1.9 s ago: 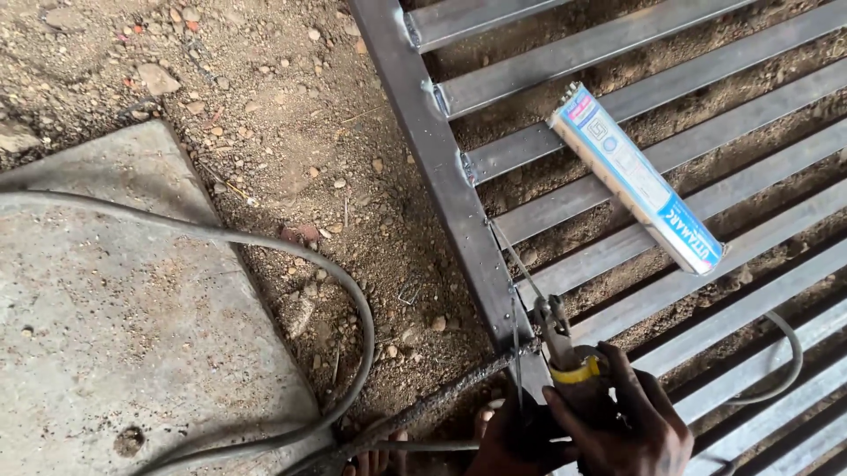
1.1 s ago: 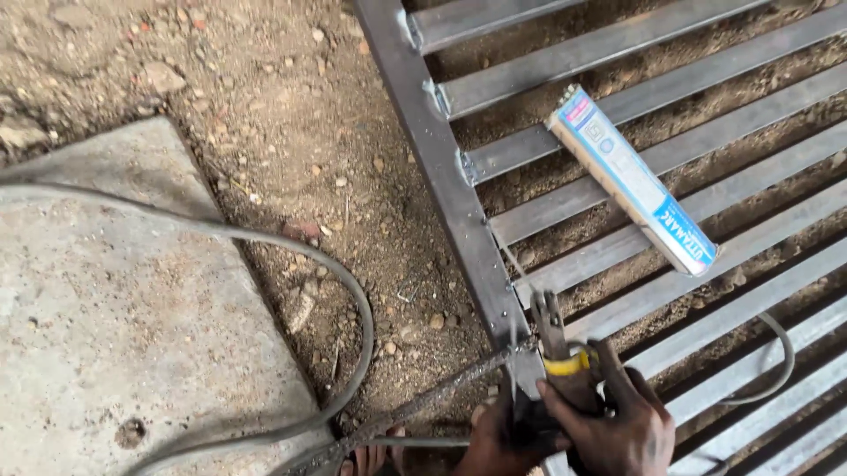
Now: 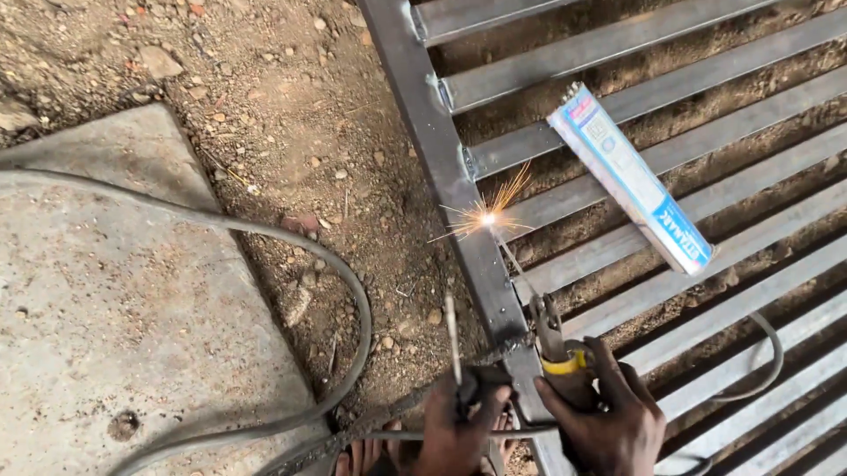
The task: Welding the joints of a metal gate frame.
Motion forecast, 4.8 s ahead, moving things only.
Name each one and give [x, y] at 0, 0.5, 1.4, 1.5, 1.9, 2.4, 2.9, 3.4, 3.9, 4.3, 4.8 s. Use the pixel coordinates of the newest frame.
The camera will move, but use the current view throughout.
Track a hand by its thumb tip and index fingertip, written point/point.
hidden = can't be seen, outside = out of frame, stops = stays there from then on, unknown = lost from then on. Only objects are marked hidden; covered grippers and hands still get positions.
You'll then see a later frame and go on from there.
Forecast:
spare welding rod: [453, 338] [492, 359] [484, 357] stops
left hand: [506, 398]/[497, 387] [531, 430]/[522, 394] [529, 430]/[504, 422] [528, 430]/[501, 423] [531, 431]/[525, 398] [529, 430]/[519, 397] [529, 430]/[515, 403] [529, 434]/[521, 399] [529, 435]/[520, 398] [526, 435]/[518, 400] [525, 433]/[507, 408]
right hand: [545, 396]/[575, 359] [540, 389]/[590, 345] [540, 384]/[590, 339] stops

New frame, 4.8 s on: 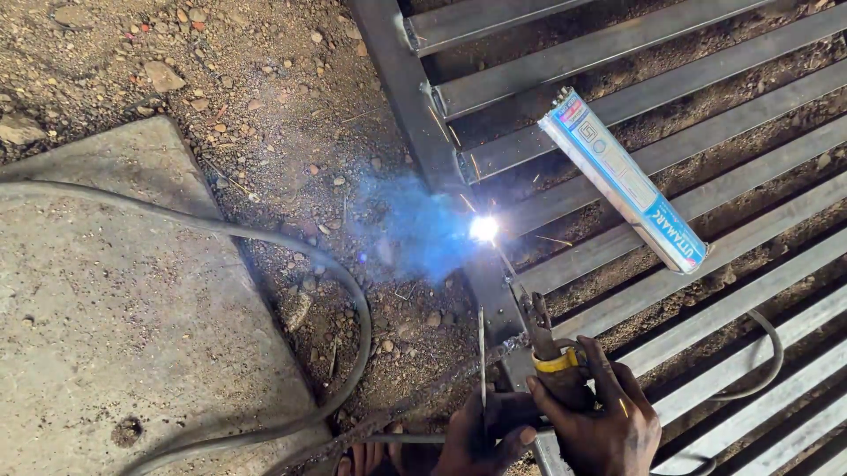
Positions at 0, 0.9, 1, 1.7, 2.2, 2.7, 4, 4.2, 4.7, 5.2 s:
left hand: [527, 435]/[509, 409] [527, 434]/[517, 400] stops

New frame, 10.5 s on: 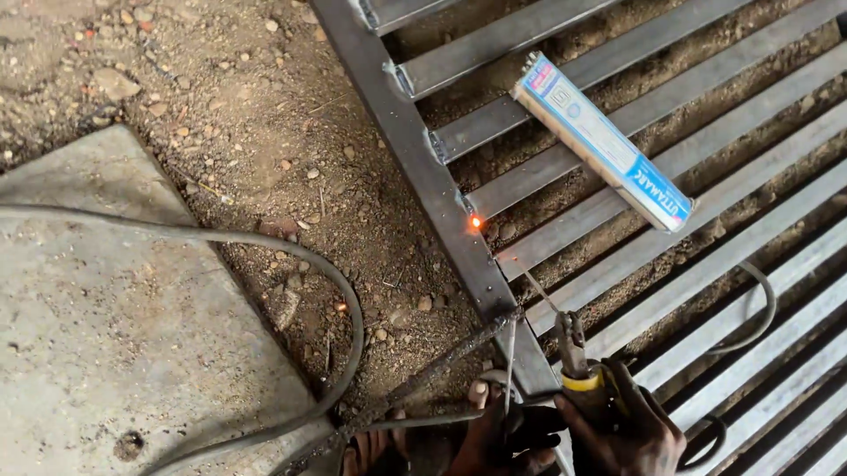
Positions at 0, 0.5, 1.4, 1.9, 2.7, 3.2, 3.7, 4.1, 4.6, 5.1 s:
electrode holder with yellow band and clamped electrode: [582, 381] [570, 373] [562, 372] [558, 370] [560, 374] [561, 375] [559, 373] [560, 373] [558, 373] [563, 377]
spare welding rod: [510, 366] [497, 359] stops
left hand: [534, 436]/[521, 386] [522, 423]/[514, 392] [534, 442]/[530, 403] [534, 442]/[524, 405] [537, 446]/[528, 410] [537, 447]/[526, 415] [534, 446]/[528, 408] stops
right hand: [559, 399]/[613, 359] [554, 393]/[597, 347] [539, 390]/[575, 348] [539, 392]/[578, 344] [546, 396]/[585, 344] [542, 396]/[577, 350] [540, 396]/[577, 347] [540, 394]/[572, 352] [540, 395]/[575, 348] [540, 395]/[583, 349]

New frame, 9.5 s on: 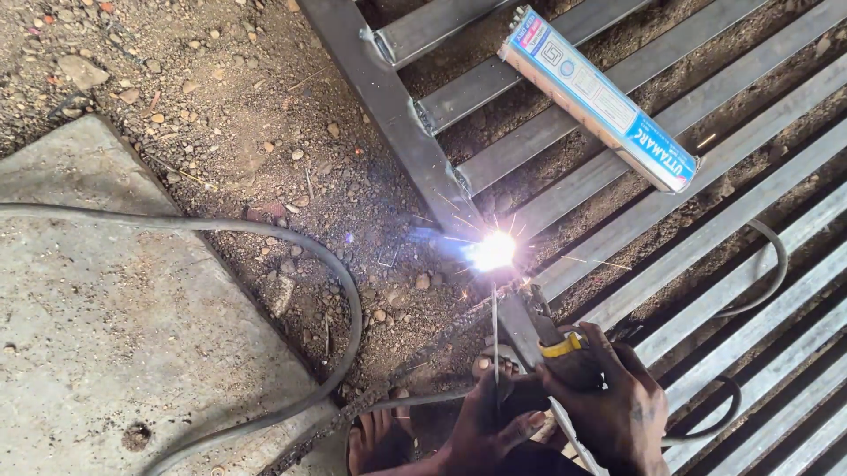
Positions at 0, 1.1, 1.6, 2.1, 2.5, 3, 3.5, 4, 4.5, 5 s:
left hand: [537, 420]/[524, 384] [540, 416]/[527, 384] [542, 416]/[530, 379] [530, 407]/[529, 388] [541, 414]/[533, 379] [539, 413]/[532, 374] [542, 412]/[531, 368] [539, 411]/[535, 374] stops

